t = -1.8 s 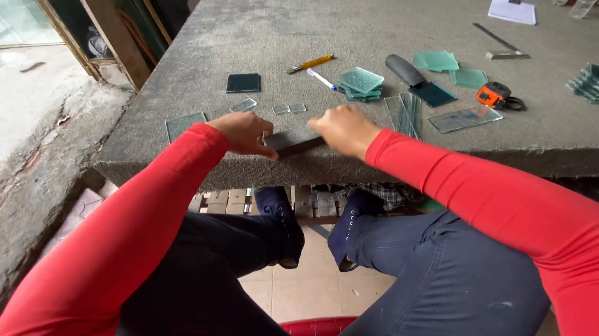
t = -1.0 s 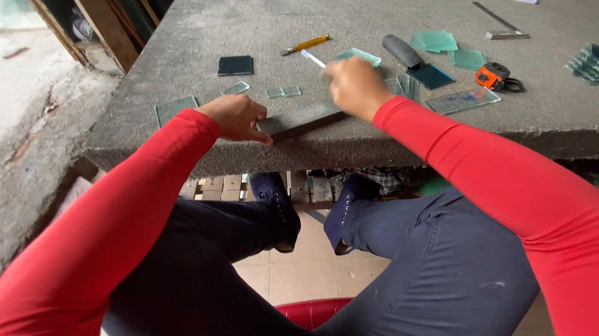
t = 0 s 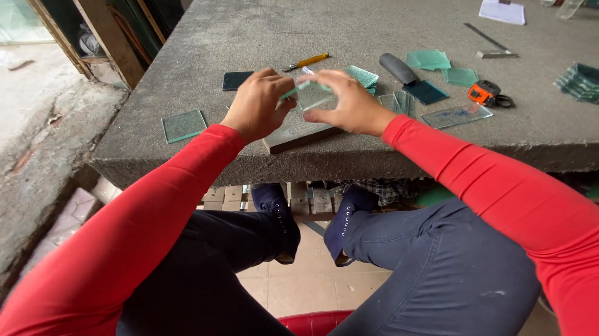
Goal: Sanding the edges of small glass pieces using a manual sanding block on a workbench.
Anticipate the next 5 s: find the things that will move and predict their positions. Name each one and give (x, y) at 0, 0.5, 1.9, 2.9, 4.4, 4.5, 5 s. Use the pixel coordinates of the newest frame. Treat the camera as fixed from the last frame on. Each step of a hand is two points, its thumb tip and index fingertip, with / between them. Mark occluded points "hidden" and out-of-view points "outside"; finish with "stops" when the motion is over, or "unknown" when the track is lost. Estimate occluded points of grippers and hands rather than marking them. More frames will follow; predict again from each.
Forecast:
small clear glass plate: (310, 94) (300, 133) (331, 97) (297, 131) (299, 138) (303, 130) (309, 113)
left hand: (298, 103)/(292, 100) (269, 157)/(265, 133) (280, 148)/(269, 131) (273, 154)/(281, 97) (277, 156)/(272, 129) (276, 156)/(271, 131) (308, 146)/(300, 84)
right hand: (298, 118)/(303, 81) (324, 130)/(301, 132) (333, 102)/(320, 93) (306, 132)/(294, 131) (325, 132)/(296, 132) (325, 126)/(299, 128) (311, 110)/(306, 106)

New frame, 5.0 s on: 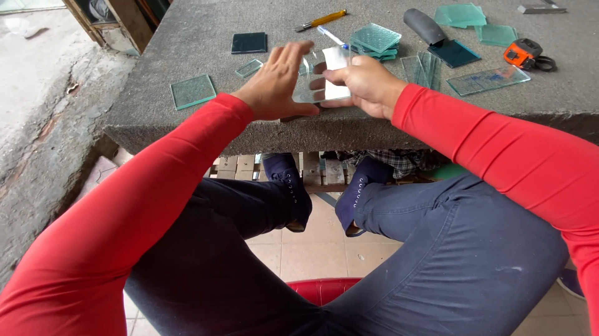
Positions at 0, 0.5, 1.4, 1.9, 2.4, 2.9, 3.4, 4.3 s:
small clear glass plate: (321, 77) (313, 68) (318, 93) (319, 90) (324, 104) (320, 95) stops
left hand: (319, 114)/(312, 44) (299, 102)/(302, 55) (287, 117)/(281, 99) (305, 103)/(311, 73) (341, 111)/(359, 74) (401, 150)/(442, 113) (527, 228)/(530, 188) (553, 311)/outside
right hand: (323, 73)/(318, 69) (336, 72)/(316, 19) (331, 91)/(323, 93) (329, 90)/(329, 92) (330, 104)/(326, 93) (338, 93)/(318, 86) (337, 89)/(316, 86) (344, 90)/(332, 98)

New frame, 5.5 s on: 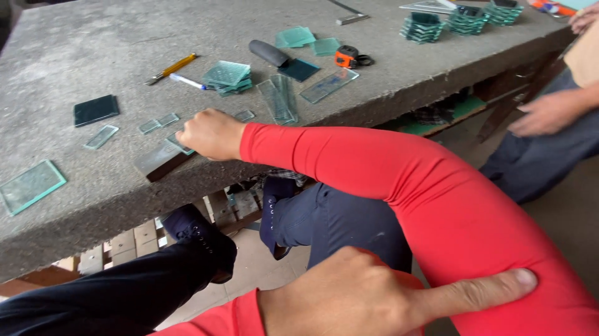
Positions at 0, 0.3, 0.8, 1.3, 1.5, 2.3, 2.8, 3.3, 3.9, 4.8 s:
small clear glass plate: (183, 142) (184, 143) (185, 141) (182, 144) (187, 141) (188, 143) (186, 143) (191, 132) (170, 145) (176, 145)
left hand: (432, 316)/(515, 271) (443, 326)/(515, 278) (431, 305)/(524, 262) (421, 312)/(418, 316) (416, 315)/(412, 312) (447, 326)/(536, 279) (325, 170)/(352, 126) (171, 174)/(158, 149) (157, 173)/(136, 148) (161, 167)/(141, 161)
right hand: (200, 129)/(196, 141) (202, 127)/(194, 139) (204, 126)/(200, 141) (200, 141)/(191, 141) (205, 135)/(187, 134) (206, 132)/(198, 140) (200, 141)/(175, 136) (212, 129)/(199, 131) (188, 138)/(188, 144) (190, 145)/(193, 149)

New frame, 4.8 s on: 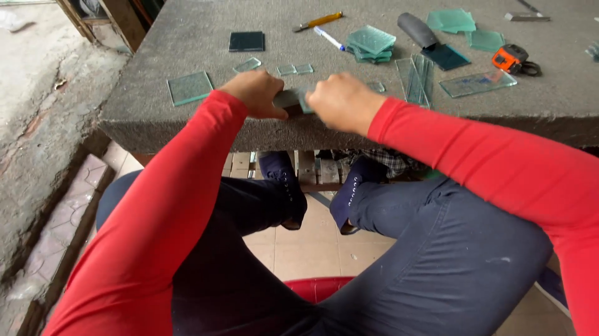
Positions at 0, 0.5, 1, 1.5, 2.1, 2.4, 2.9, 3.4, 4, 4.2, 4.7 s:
left hand: (289, 115)/(274, 104) (291, 116)/(273, 103) (290, 117)/(271, 103) (290, 114)/(275, 92) (491, 284)/(489, 280) (415, 263)/(485, 254) (408, 172)/(430, 119) (540, 284)/outside (555, 334)/outside outside outside
right hand: (321, 104)/(320, 108) (321, 97)/(323, 101) (324, 97)/(314, 96) (327, 99)/(317, 100) (333, 92)/(325, 102) (332, 97)/(326, 102) (327, 102)/(319, 94) (329, 101)/(329, 103) (332, 95)/(328, 104) stops

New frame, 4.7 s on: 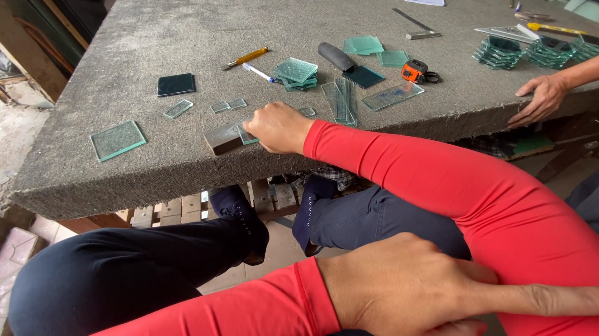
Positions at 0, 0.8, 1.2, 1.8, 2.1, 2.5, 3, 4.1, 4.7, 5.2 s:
small clear glass plate: (248, 133) (244, 132) (256, 115) (240, 133) (245, 130) (237, 134) (252, 117) (249, 121) (244, 132) (240, 129)
left hand: (480, 329)/(555, 293) (212, 141)/(208, 115) (210, 150)/(205, 131) (213, 154)/(197, 143) (221, 152)/(198, 145) (222, 151)/(199, 144) (239, 152)/(226, 94) (222, 154)/(212, 129) stops
right hand: (265, 126)/(263, 134) (256, 127)/(241, 133) (267, 110)/(253, 111) (247, 130)/(238, 130) (257, 124)/(251, 125) (251, 127)/(242, 135) (251, 116)/(242, 110) (257, 115)/(244, 116) (260, 122)/(242, 128) (257, 120)/(239, 124)

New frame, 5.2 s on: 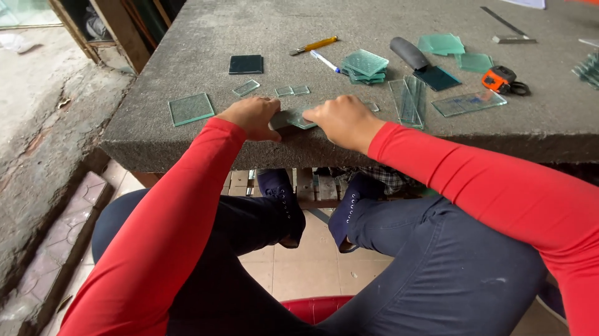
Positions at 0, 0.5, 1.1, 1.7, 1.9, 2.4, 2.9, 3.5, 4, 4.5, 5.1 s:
small clear glass plate: (302, 119) (307, 120) (308, 119) (321, 97) (312, 88) (308, 100) (306, 120) (313, 116) (316, 116) (309, 118) (314, 118)
left hand: (281, 141)/(274, 117) (280, 143)/(272, 117) (282, 142)/(274, 116) (314, 119)/(318, 88) (306, 104)/(303, 93) (299, 124)/(294, 93) (284, 138)/(274, 121) stops
right hand: (321, 112)/(302, 114) (322, 117)/(309, 119) (319, 113)/(311, 117) (317, 93)/(311, 82) (318, 67)/(307, 76) (326, 98)/(313, 95) (319, 113)/(305, 113) (326, 109)/(315, 108) (333, 112)/(323, 111) (325, 112)/(319, 115) (334, 115)/(321, 110)

